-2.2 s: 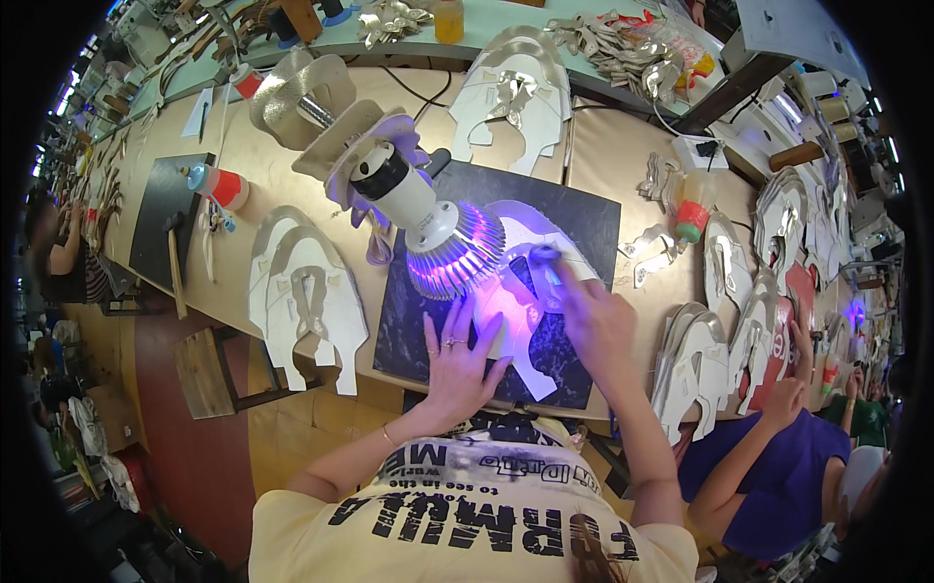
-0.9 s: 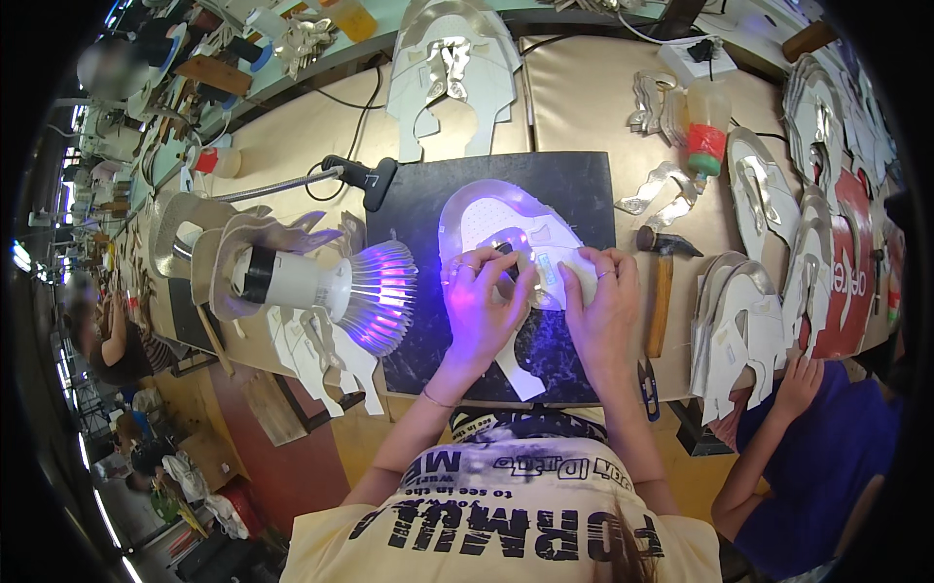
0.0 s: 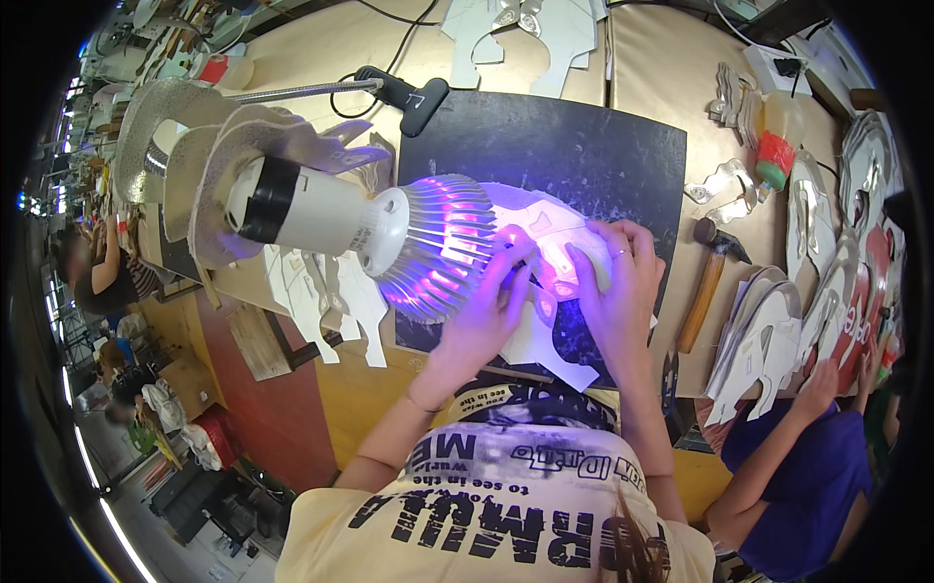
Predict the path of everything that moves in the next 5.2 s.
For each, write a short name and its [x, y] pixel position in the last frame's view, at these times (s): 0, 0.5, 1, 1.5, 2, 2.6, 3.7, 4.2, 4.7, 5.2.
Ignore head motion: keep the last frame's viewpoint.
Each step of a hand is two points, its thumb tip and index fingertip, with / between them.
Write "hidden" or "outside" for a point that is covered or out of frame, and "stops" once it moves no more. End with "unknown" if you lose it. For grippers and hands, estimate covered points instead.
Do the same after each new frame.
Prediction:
white shoe upper with silver trim: [540, 265] [531, 265] [534, 265] [531, 266] [529, 266] [546, 260] [543, 267] [523, 267] [529, 278] outside
left hand: [525, 272]/[527, 244] [486, 252]/[528, 240] [500, 259]/[525, 246] [500, 264]/[515, 249] [485, 267]/[520, 252] [487, 275]/[516, 256] [482, 255]/[477, 220] [461, 290]/[445, 264] [465, 293]/[449, 267] [473, 298]/[463, 274]
right hand: [575, 254]/[591, 227] [568, 236]/[579, 206] [563, 232]/[574, 204] [560, 233]/[570, 206] [559, 237]/[570, 212] [551, 290]/[538, 254] [554, 272]/[540, 232] [534, 261]/[524, 220] [551, 230]/[577, 187] outside

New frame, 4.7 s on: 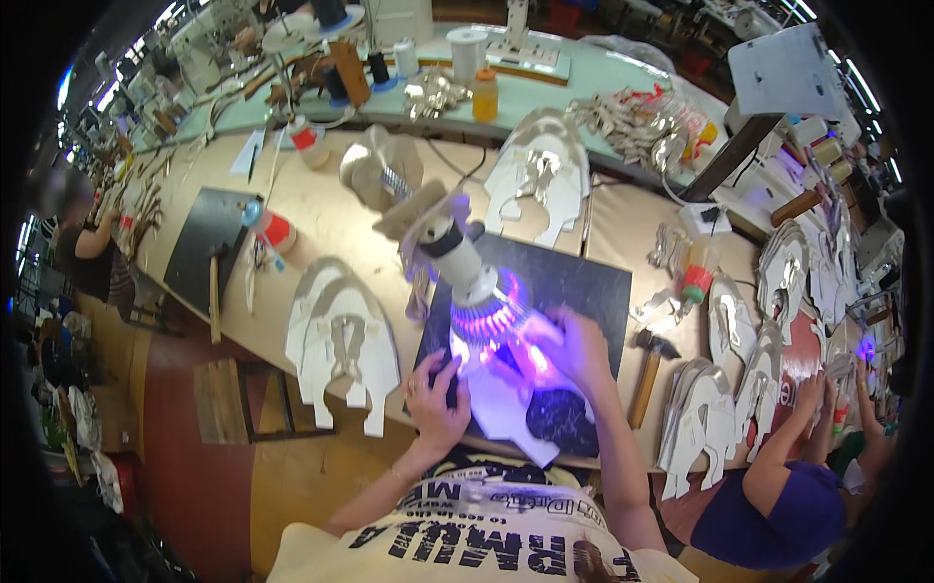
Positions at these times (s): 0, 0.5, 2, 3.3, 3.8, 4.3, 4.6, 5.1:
white shoe upper with silver trim: [514, 376] [607, 144] [543, 172] stops
white shoe upper with gray toe: [703, 423] [703, 423] [703, 423] [703, 421] [726, 426] [703, 426] stops
left hand: [463, 381]/[457, 357] [468, 388]/[465, 366] [534, 408]/[540, 370] [523, 408]/[535, 374] unknown
right hand: [535, 338]/[555, 312] [646, 159]/[649, 157] [664, 401]/[684, 395] [670, 415]/[684, 416] [720, 451]/[724, 440] [669, 417]/[680, 402] [685, 425]/[699, 412] [660, 419]/[689, 396]

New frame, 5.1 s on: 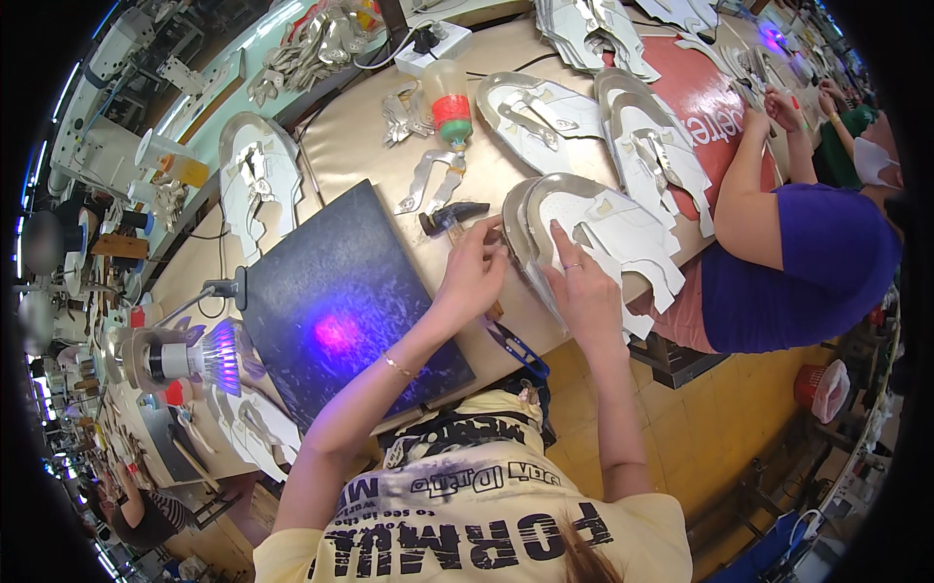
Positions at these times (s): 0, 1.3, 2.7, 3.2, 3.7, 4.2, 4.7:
white shoe upper with gray toe: [598, 245] [605, 229] [368, 290] stops
white shoe upper with gray toe: hidden [560, 246] [352, 377] [321, 439] [309, 414] [280, 376] [292, 351]
left hand: [507, 250]/[501, 221] [541, 257]/[527, 245] [333, 375]/[321, 341] [361, 416]/[355, 387] [317, 372]/[317, 350] [322, 361]/[292, 343] [424, 375]/[395, 335]
right hand: [541, 276]/[553, 229] [616, 283]/[602, 256] [510, 298]/[512, 253] [452, 299]/[449, 273] [414, 253]/[426, 245] [419, 233]/[420, 212] [596, 207]/[602, 199]

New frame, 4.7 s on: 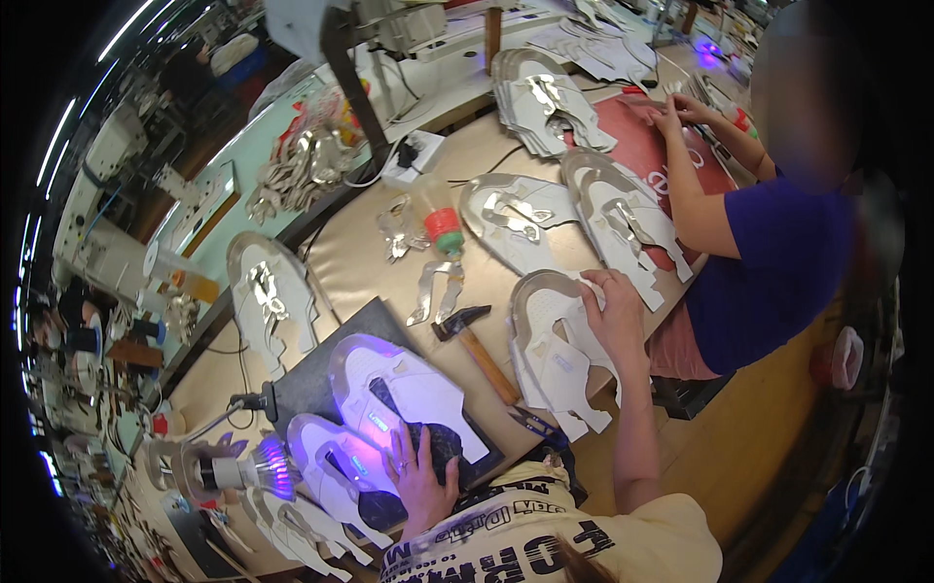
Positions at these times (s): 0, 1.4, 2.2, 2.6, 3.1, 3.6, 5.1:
white shoe upper with gray toe: [397, 396] [397, 396] [397, 396] [397, 396] [397, 396] [399, 388] [554, 359]
white shoe upper with gray toe: hidden [601, 191] [601, 191] [599, 199] [544, 68] outside [389, 445]
bunch of silver-trimmed shoe uppers: [625, 222] [637, 198] [654, 206] [681, 212] [618, 225] stops
left hand: [455, 461]/[423, 430] [447, 471]/[415, 440] [511, 350]/[509, 329] [570, 167]/[552, 161] [486, 45]/[466, 35] outside [333, 424]/[328, 418]
right hand: [582, 286]/[586, 277] [641, 250]/[639, 233] [647, 249]/[653, 234] [669, 253]/[680, 241] [594, 258]/[600, 230] [357, 434]/[357, 369] [532, 289]/[542, 265]

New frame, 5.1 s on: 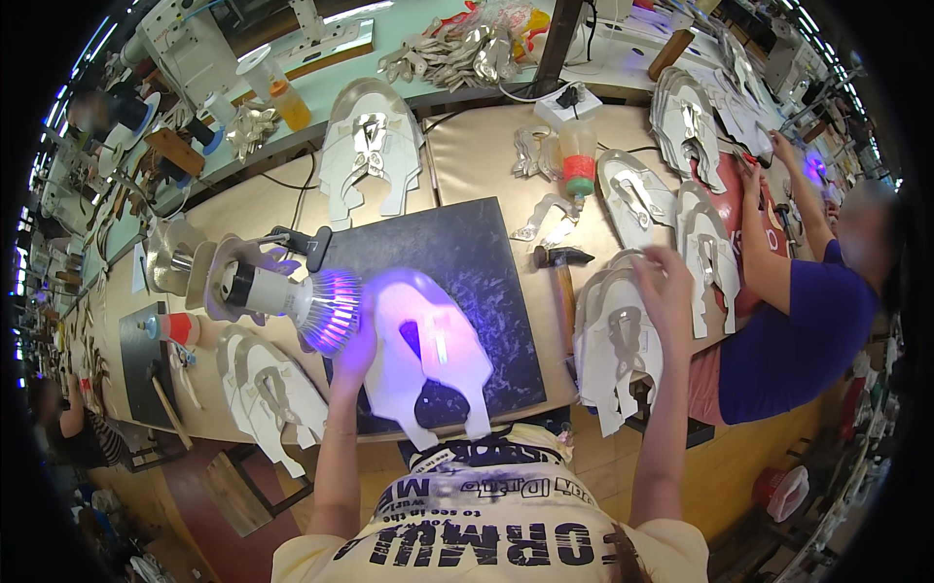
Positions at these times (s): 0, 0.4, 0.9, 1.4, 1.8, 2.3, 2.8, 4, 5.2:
white shoe upper with gray toe: [423, 347] [416, 333] [404, 332] [404, 332] [404, 332] [441, 314] [412, 327] stops
gooseneck UV lamp: [299, 300] [299, 300] [273, 295] [232, 279] [275, 307] [302, 295] stops
glue bottle with red band and green cap: [578, 157] [578, 157] [578, 157] [578, 157] [583, 155] [608, 184] [476, 232] [446, 268] [438, 257]
left hand: [374, 302]/[370, 294] [349, 350]/[334, 301] [352, 315]/[284, 282] [292, 324]/[247, 274] [344, 371]/[270, 306] [405, 336]/[390, 314] [423, 346]/[399, 319] stops
right hand: [628, 264]/[643, 248] [564, 217]/[582, 220] [569, 215]/[589, 217] [567, 212]/[591, 219] [568, 156]/[609, 160] [599, 185]/[618, 164] [461, 233]/[489, 209] [439, 279]/[456, 246] [422, 269]/[440, 241]

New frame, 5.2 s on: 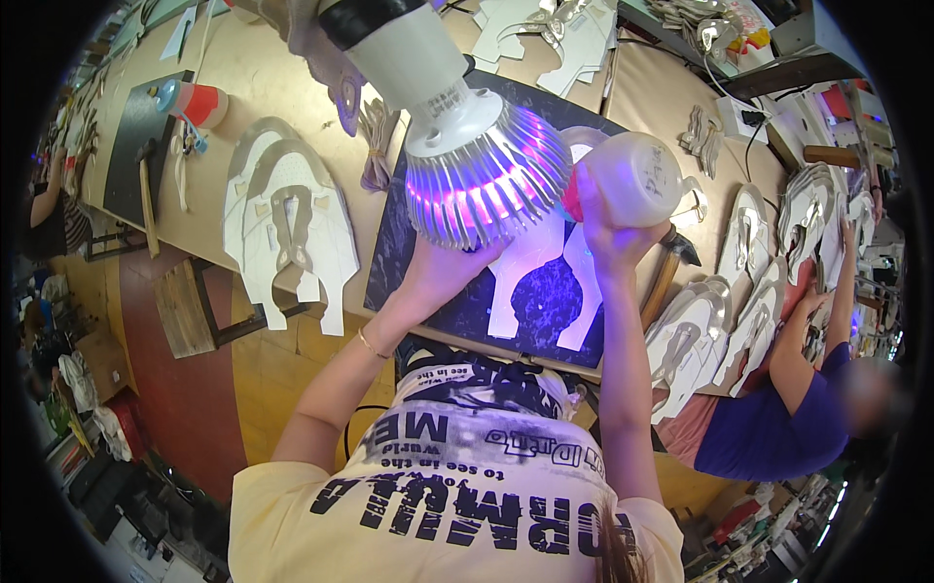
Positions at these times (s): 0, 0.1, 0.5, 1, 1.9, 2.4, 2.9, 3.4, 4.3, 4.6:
glue bottle with red band and green cap: [625, 182] [623, 189] [629, 188] [623, 211] [685, 243] [636, 238] [634, 246] [642, 253] [656, 219] [658, 206]
right hand: [575, 173]/[609, 158] [572, 181]/[607, 165] [580, 174]/[614, 162] [578, 203]/[612, 184] [650, 225]/[681, 218] [593, 222]/[630, 208] [585, 237]/[624, 221] [596, 243]/[637, 229] [618, 199]/[659, 189] [619, 194]/[654, 184]

